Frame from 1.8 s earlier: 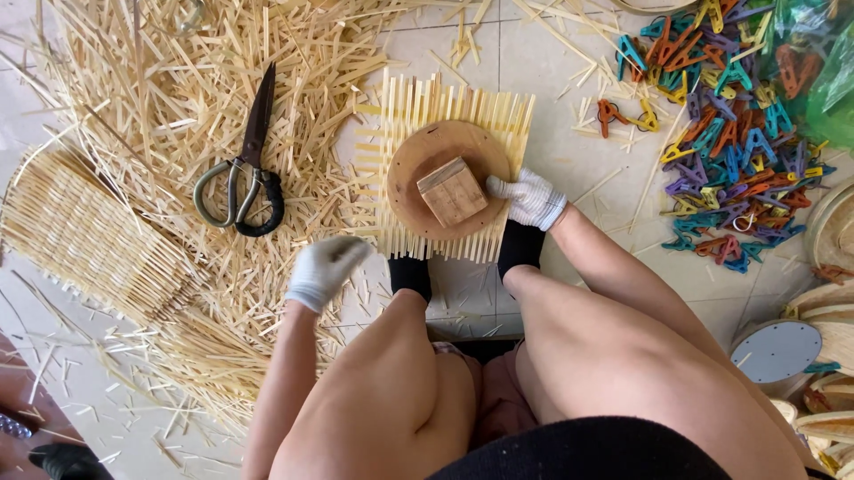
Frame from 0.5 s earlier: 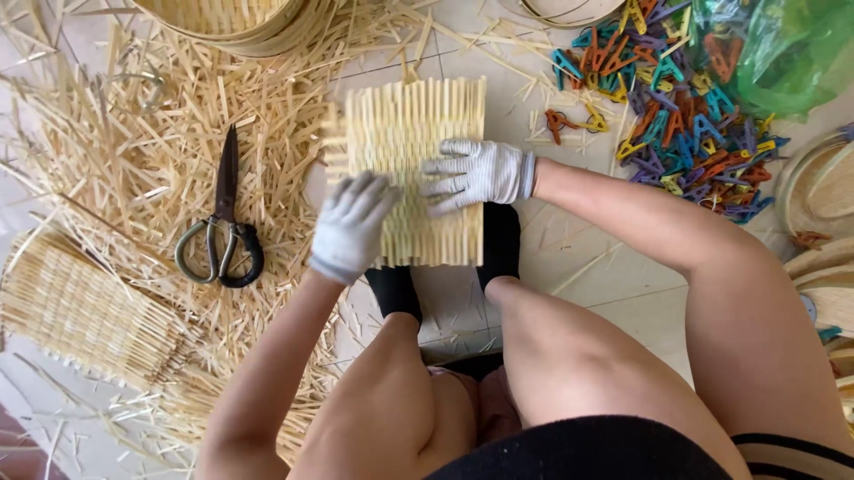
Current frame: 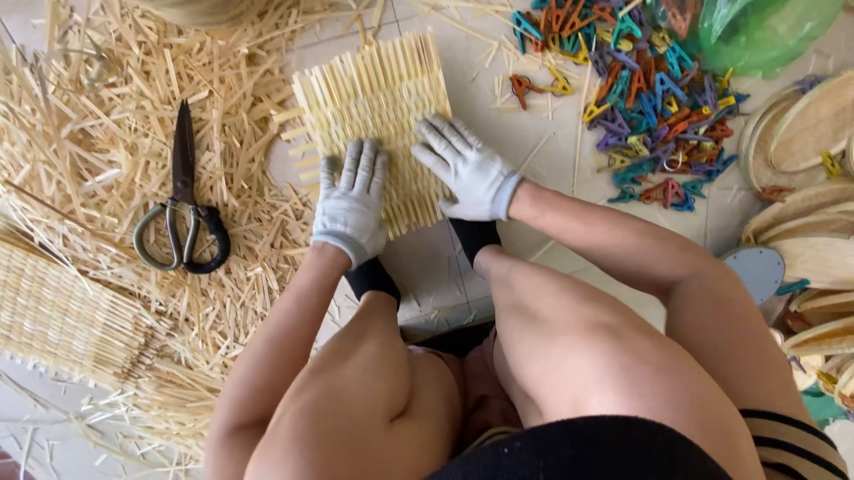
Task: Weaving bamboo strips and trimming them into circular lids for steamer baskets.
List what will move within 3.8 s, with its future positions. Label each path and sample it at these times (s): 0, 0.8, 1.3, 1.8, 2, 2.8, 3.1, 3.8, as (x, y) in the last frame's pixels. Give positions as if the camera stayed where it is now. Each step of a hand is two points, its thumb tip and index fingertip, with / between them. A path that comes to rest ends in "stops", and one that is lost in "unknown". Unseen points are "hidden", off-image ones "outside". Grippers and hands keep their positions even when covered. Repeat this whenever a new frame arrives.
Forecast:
woven bamboo mat: (374, 133) (375, 142) (387, 153) (391, 146) (391, 146) (378, 137) (376, 147) (381, 157)
left hand: (378, 212)/(380, 147) (371, 223)/(382, 165) (374, 217)/(390, 165) (376, 161)/(341, 90) (377, 154)/(342, 96) (418, 223)/(399, 156) (400, 208)/(398, 160) (417, 224)/(397, 163)
right hand: (443, 198)/(413, 148) (439, 209)/(414, 155) (430, 173)/(410, 136) (427, 162)/(397, 71) (428, 159)/(398, 79) (418, 208)/(413, 140) (413, 207)/(407, 143) (356, 145)/(349, 87)

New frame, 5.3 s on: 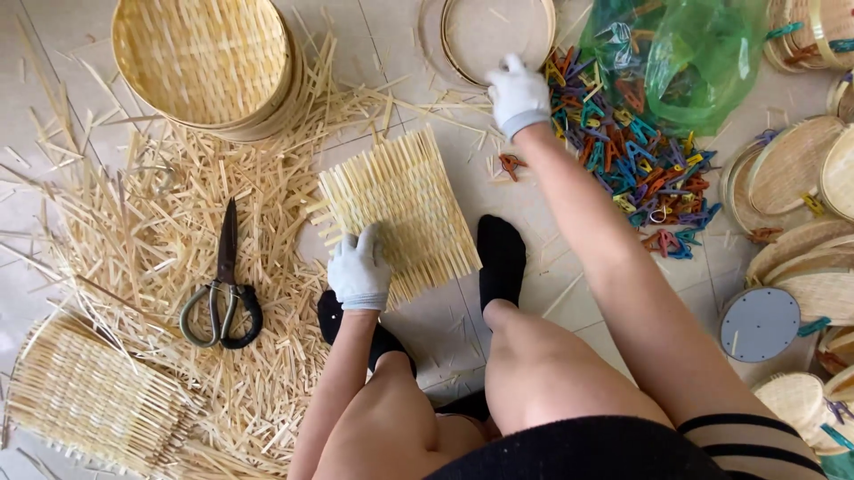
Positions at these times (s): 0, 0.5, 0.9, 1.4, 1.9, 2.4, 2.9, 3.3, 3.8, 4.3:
woven bamboo mat: (396, 217) (399, 221) (399, 221) (399, 221) (399, 221) (399, 221) (399, 221) (399, 221) (399, 221) (414, 242)
thin bamboo ring: (480, 29) (398, 244) (422, 267) (391, 212) (401, 216) (401, 214) (406, 221) (409, 240) (404, 248) (415, 246)
left hand: (377, 242)/(375, 227) (326, 228)/(326, 200) (359, 243)/(357, 231) (343, 247)/(322, 223) (358, 237)/(346, 230) (356, 239)/(341, 221) (364, 250)/(342, 220) (371, 265)/(354, 239) (368, 271)/(352, 247) (383, 225)/(376, 212)
right hand: (492, 89)/(486, 76) (470, 240)/(454, 239) (475, 218)/(450, 218) (452, 217)/(446, 198) (444, 190)/(440, 174) (441, 193)/(438, 173) (445, 197)/(441, 173) (452, 218)/(447, 199) (450, 225)/(444, 209) (428, 204)/(423, 188)

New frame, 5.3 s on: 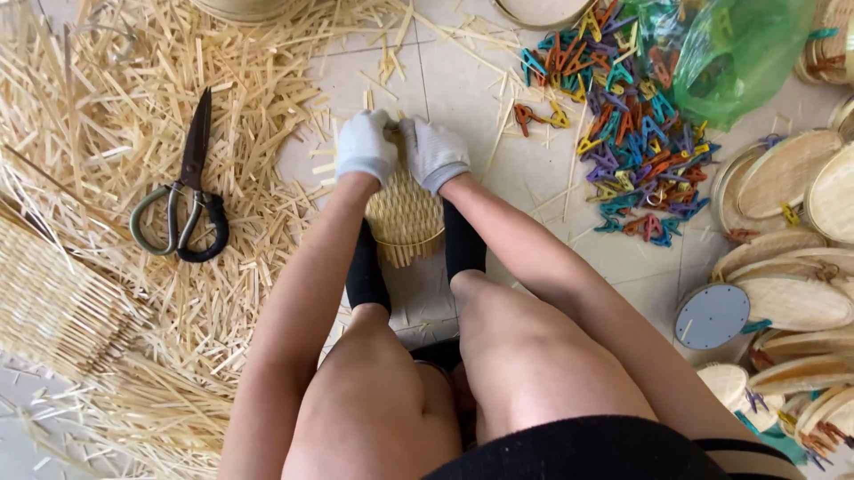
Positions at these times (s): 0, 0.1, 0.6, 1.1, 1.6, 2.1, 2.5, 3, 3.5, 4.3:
woven bamboo mat: (400, 193) (400, 197) (400, 198) (399, 197) (407, 200) (400, 194) (426, 184) (427, 208) (409, 205) (417, 210)
thin bamboo ring: (403, 189) (402, 191) (403, 193) (402, 190) (407, 197) (404, 189) (428, 185) (429, 213) (412, 207) (418, 208)
left hand: (386, 135)/(391, 127) (383, 132)/(391, 127) (354, 171)/(354, 150) (353, 160)/(355, 151) (418, 246)/(416, 255) (385, 231)/(381, 244) (380, 161)/(378, 158) (393, 178)/(374, 150) (368, 174)/(367, 169) (374, 175)/(379, 159)
right hand: (404, 121)/(408, 131) (403, 121)/(408, 130) (380, 132)/(367, 107) (364, 134)/(374, 136) (330, 177)/(343, 170) (338, 142)/(368, 160) (463, 127)/(470, 123) (446, 157)/(456, 138) (406, 150)/(396, 148) (393, 147)/(401, 149)

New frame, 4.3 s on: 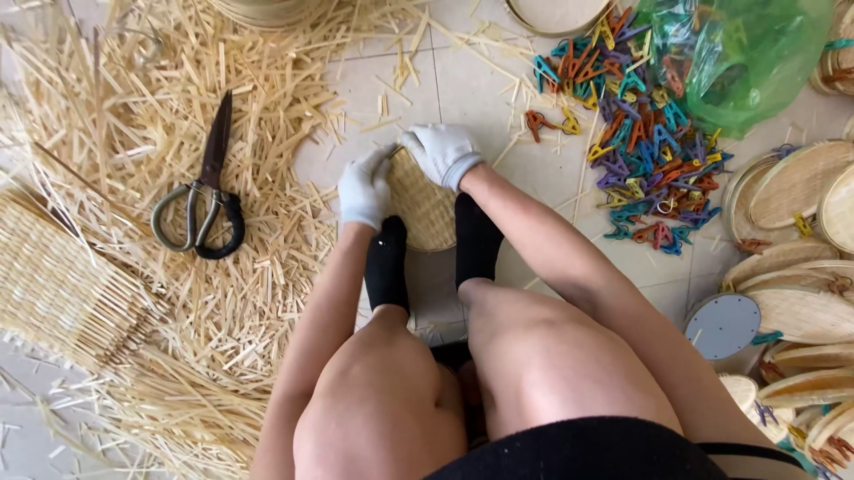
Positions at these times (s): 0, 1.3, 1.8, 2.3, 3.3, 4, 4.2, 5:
woven bamboo mat: (424, 197) (438, 194) (439, 170) (462, 151) (436, 142) (441, 155) (439, 82) (421, 142)
round wooden mold with block handle: hidden hidden hidden (454, 132) (435, 139) (439, 152) (437, 74) (420, 135)
thin bamboo ring: (426, 196) (438, 194) (439, 170) (463, 154) (439, 143) (444, 155) (440, 82) (423, 139)
large black-handled scissors: (207, 184) (207, 184) (207, 184) (207, 184) (207, 184) (207, 184) (207, 184) (224, 191)
left hand: (383, 164)/(388, 148) (384, 192)/(378, 174) (389, 175)/(388, 160) (414, 178)/(402, 148) (374, 260)/(368, 243) (374, 259)/(371, 242) (371, 261)/(368, 243) (231, 224)/(190, 203)
right hand: (402, 136)/(410, 140) (487, 166)/(495, 158) (480, 163)/(496, 142) (471, 141)/(490, 105) (423, 167)/(434, 117) (411, 172)/(415, 107) (404, 126)/(431, 39) (482, 153)/(469, 147)

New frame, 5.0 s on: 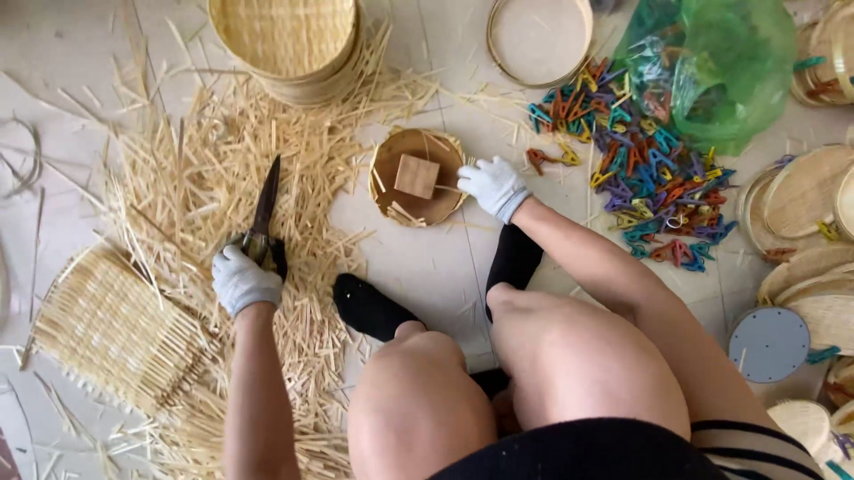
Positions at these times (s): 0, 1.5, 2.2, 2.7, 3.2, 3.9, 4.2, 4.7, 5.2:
woven bamboo mat: (418, 180) (421, 192) (424, 186) (429, 189) (429, 192) (434, 194) (433, 192) (431, 198) (433, 190)
thin bamboo ring: (419, 177) (429, 197) (436, 186) (440, 192) (441, 193) (444, 195) (442, 197) (442, 200) (442, 193)
large black-handled scissors: (259, 233) (378, 268) (388, 259) (389, 269) (382, 274) (382, 275) (385, 273) (391, 267) (387, 273)
left hand: (263, 261)/(232, 245) (374, 285)/(368, 272) (383, 280)/(374, 270) (381, 289)/(375, 277) (373, 298)/(369, 287) (373, 291)/(369, 279) (376, 286)/(374, 286) (379, 286)/(376, 279) (377, 292)/(380, 278)
right hand: (472, 185)/(461, 182) (440, 203)/(431, 148) (428, 213)/(430, 130) (426, 211)/(429, 149) (432, 206)/(427, 168) (429, 212)/(429, 157) (433, 213)/(430, 163) (430, 219)/(428, 159) (437, 216)/(434, 166)

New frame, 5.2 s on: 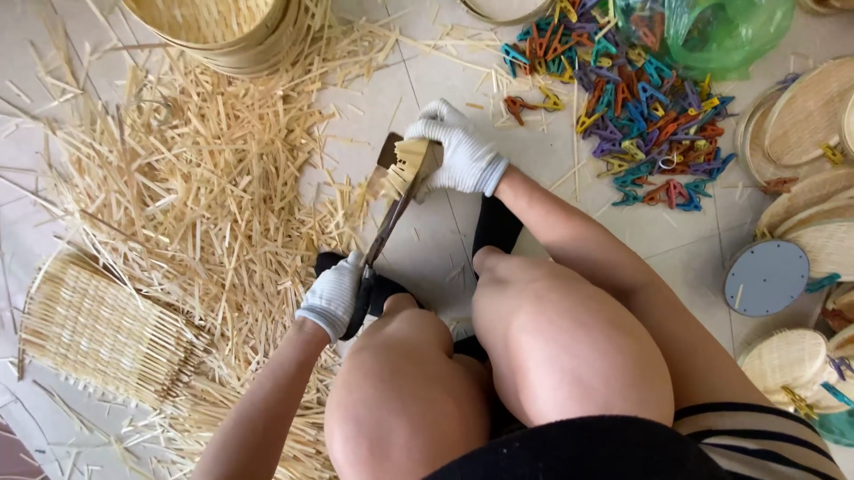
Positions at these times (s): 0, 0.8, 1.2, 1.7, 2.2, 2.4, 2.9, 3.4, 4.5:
woven bamboo mat: (408, 168) (401, 179) (400, 190) (408, 198) (409, 187) (416, 175) (418, 185) hidden hidden
round wooden mold with block handle: (396, 160) (392, 168) (388, 185) (402, 184) (399, 164) (398, 166) (397, 174) (403, 143) (396, 193)
thin bamboo ring: (419, 171) (412, 181) (409, 186) (421, 189) (417, 178) (415, 173) (416, 182) (404, 144) (396, 192)
large black-handled scissors: (368, 263) (374, 250) (367, 263) (376, 271) (366, 262) (365, 261) (368, 269) (238, 229) (244, 232)
left hand: (362, 280)/(365, 264) (368, 266)/(363, 253) (364, 279)/(360, 263) (366, 283)/(364, 275) (361, 278)/(359, 267) (361, 272)/(359, 273) (367, 286)/(359, 276) (301, 253)/(280, 238) (347, 167)/(359, 168)
right hand: (417, 195)/(407, 140) (412, 204)/(401, 147) (412, 203)/(413, 158) (426, 201)/(421, 158) (417, 202)/(415, 158) (410, 206)/(410, 148) (409, 212)/(412, 157) (433, 144)/(452, 111) (409, 145)/(412, 148)

